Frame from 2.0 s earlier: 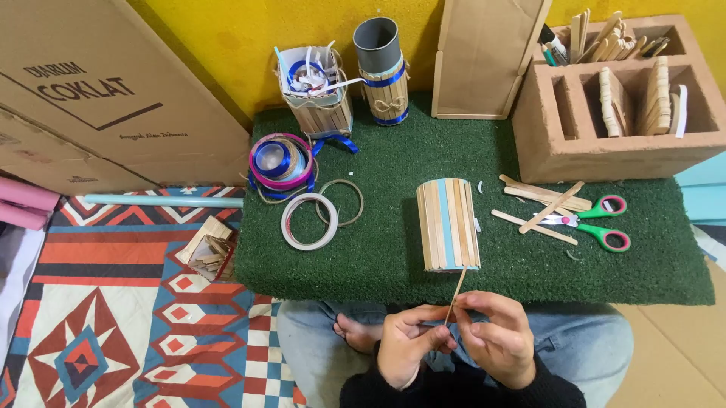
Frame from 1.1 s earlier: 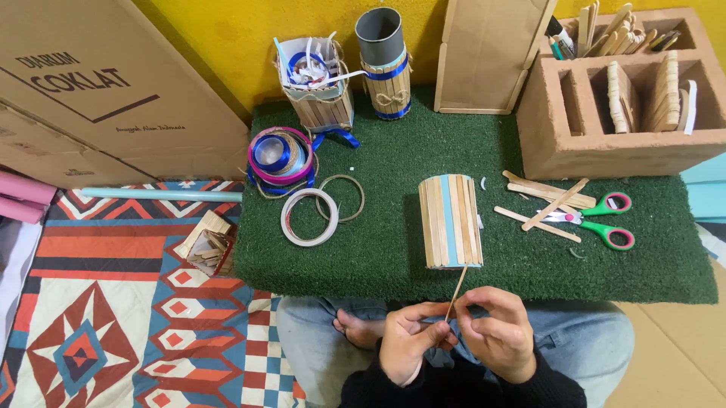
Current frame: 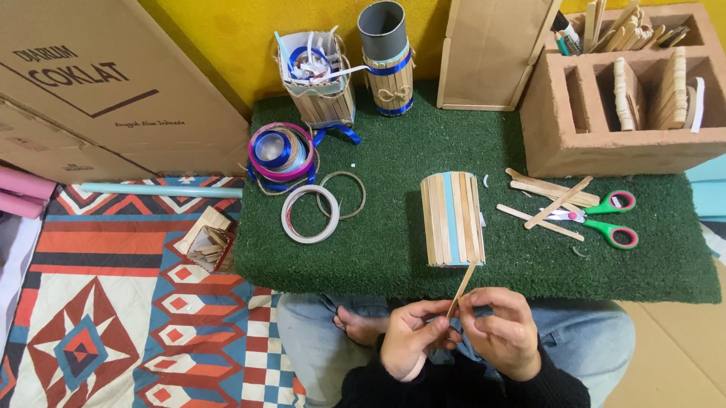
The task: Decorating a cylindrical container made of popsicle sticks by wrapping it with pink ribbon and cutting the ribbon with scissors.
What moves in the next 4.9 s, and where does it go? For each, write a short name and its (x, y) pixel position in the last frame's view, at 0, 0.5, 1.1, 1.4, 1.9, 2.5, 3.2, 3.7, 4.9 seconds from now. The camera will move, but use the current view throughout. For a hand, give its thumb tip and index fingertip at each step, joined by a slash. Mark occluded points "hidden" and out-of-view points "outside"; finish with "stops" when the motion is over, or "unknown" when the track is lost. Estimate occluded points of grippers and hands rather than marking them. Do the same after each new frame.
wooden popsicle stick: (461, 292) (461, 293) (477, 306) (512, 277) (504, 272) (515, 275) (454, 312) (453, 326) (456, 330)
left hand: (448, 321)/(453, 305) (450, 324)/(453, 309) (460, 328)/(470, 319) (413, 269)/(406, 232) (462, 268)/(471, 244) (466, 279)/(440, 237) (447, 319)/(447, 306) (447, 339)/(451, 331) (453, 341)/(453, 334)
right hand: (462, 308)/(480, 328) (474, 305)/(472, 275) (476, 301)/(482, 283) (521, 260)/(527, 239) (505, 255)/(505, 233) (516, 265)/(544, 232) (475, 311)/(484, 309) (467, 330)/(519, 342) (465, 334)/(512, 362)

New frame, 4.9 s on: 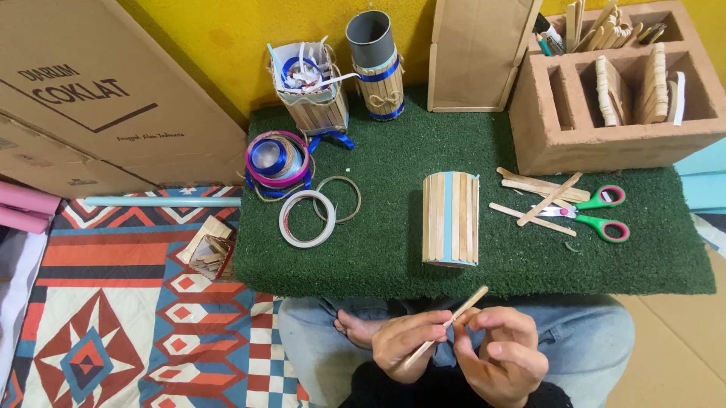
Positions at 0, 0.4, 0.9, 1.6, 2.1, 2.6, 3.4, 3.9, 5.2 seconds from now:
wooden popsicle stick: (447, 325) (447, 325) (445, 325) (424, 307) (423, 195) (428, 140) (429, 132) (432, 135) (433, 150)
left hand: (444, 336)/(444, 329) (443, 340)/(444, 332) (442, 333)/(440, 323) (434, 308)/(436, 302) (429, 199)/(430, 202) (426, 128)/(425, 121) (436, 142)/(428, 137) (438, 146)/(429, 141) (434, 149)/(431, 147)
right hand: (456, 329)/(500, 353) (458, 325)/(500, 351) (458, 327)/(491, 353) (441, 319)/(451, 295) (456, 203)/(449, 198) (431, 151)/(430, 143) (432, 138)/(435, 135) (438, 139)/(439, 138) (432, 140)/(452, 89)

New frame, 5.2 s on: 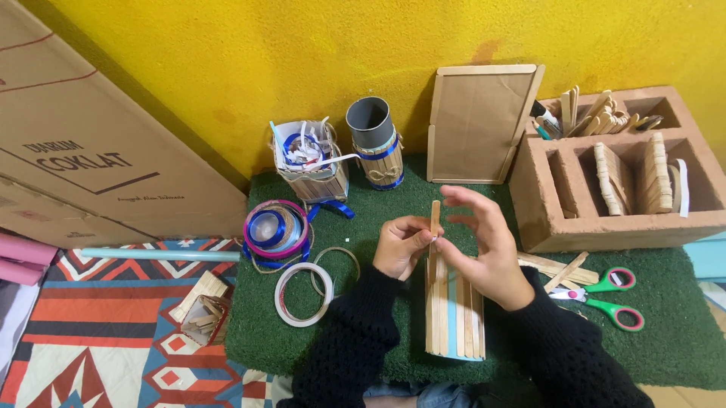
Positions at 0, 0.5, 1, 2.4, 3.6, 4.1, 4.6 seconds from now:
wooden popsicle stick: (434, 232) (431, 233) (434, 225) (433, 227) (440, 220) (448, 219) (453, 220)
left hand: (436, 232)/(432, 228) (433, 232)/(433, 226) (433, 228)/(440, 225) (435, 228)/(442, 227) (428, 225)/(441, 213) (437, 227)/(445, 212) (439, 229)/(449, 215)
right hand: (434, 238)/(453, 192) (432, 235)/(434, 235) (441, 220)/(437, 226) (441, 223)/(436, 227) (458, 212)/(455, 198) (451, 229)/(485, 208) (454, 228)/(491, 202)

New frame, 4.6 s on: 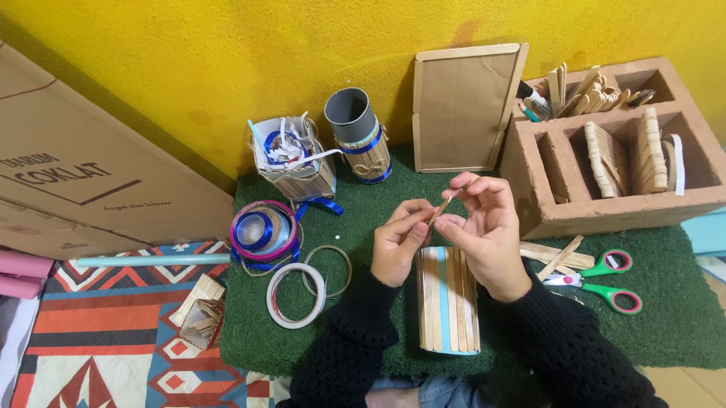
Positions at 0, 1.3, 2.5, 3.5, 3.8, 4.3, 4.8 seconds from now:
wooden popsicle stick: (437, 212) (402, 208) (410, 290) (448, 308) (446, 308) (443, 308) (445, 301)
left hand: (424, 223)/(434, 207) (398, 208)/(412, 195) (407, 312)/(404, 293) (442, 364)/(441, 355) (445, 365)/(444, 358) (442, 363)/(441, 357) (423, 356)/(431, 339)
right hand: (437, 221)/(473, 192) (430, 232)/(460, 210) (529, 291)/(519, 284) (448, 261)/(445, 255) (444, 260)/(441, 255) (440, 262)/(437, 243) (440, 258)/(449, 261)

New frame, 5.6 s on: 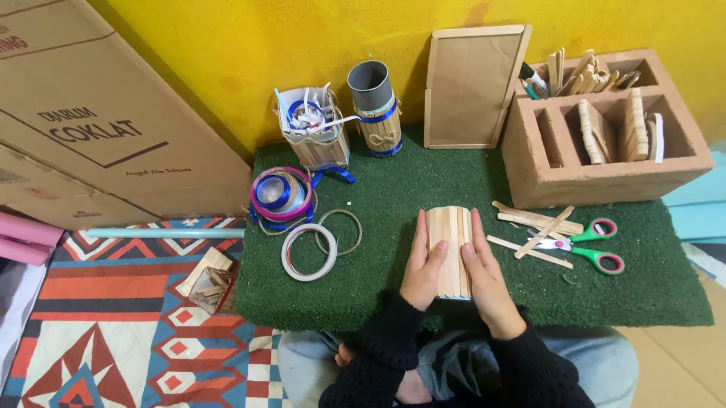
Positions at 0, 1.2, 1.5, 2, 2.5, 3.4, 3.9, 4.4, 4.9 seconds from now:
cylindrical popsicle stick container: (449, 253) (452, 253) (452, 253) (444, 254) (428, 266) (435, 259) (429, 263) stops
left hand: (443, 242)/(420, 211) (444, 253)/(425, 216) (432, 254)/(419, 216) (433, 265)/(413, 226) (431, 277)/(416, 234) (432, 262)/(401, 221) (440, 268)/(393, 223) (446, 275)/(400, 218) (441, 278)/(400, 218)
right hand: (468, 245)/(475, 210) (466, 249)/(479, 216) (487, 250)/(489, 218) (467, 257)/(471, 225) (439, 277)/(457, 230) (449, 266)/(459, 226) (449, 269)/(455, 228) stops

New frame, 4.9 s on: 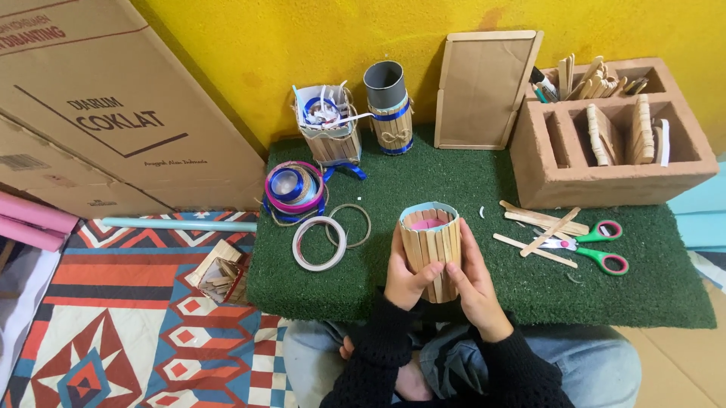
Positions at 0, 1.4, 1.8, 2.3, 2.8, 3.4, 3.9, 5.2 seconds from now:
pink ribbon roll: (294, 188) (294, 188) (294, 188) (291, 189) (283, 176) (335, 255) (410, 312) (421, 355)
left hand: (448, 268)/(409, 211) (413, 239)/(398, 211) (346, 261)/(346, 256) (300, 217)/(303, 203) (296, 189)/(290, 182) (304, 268)/(306, 233) (363, 289)/(374, 310) (423, 345)/(430, 324)
right hand: (453, 264)/(464, 220) (468, 247)/(471, 215) (505, 257)/(515, 235) (498, 316)/(509, 301) (512, 332)/(522, 322) (516, 327)/(520, 323) (459, 325)/(440, 292) (447, 353)/(437, 346)

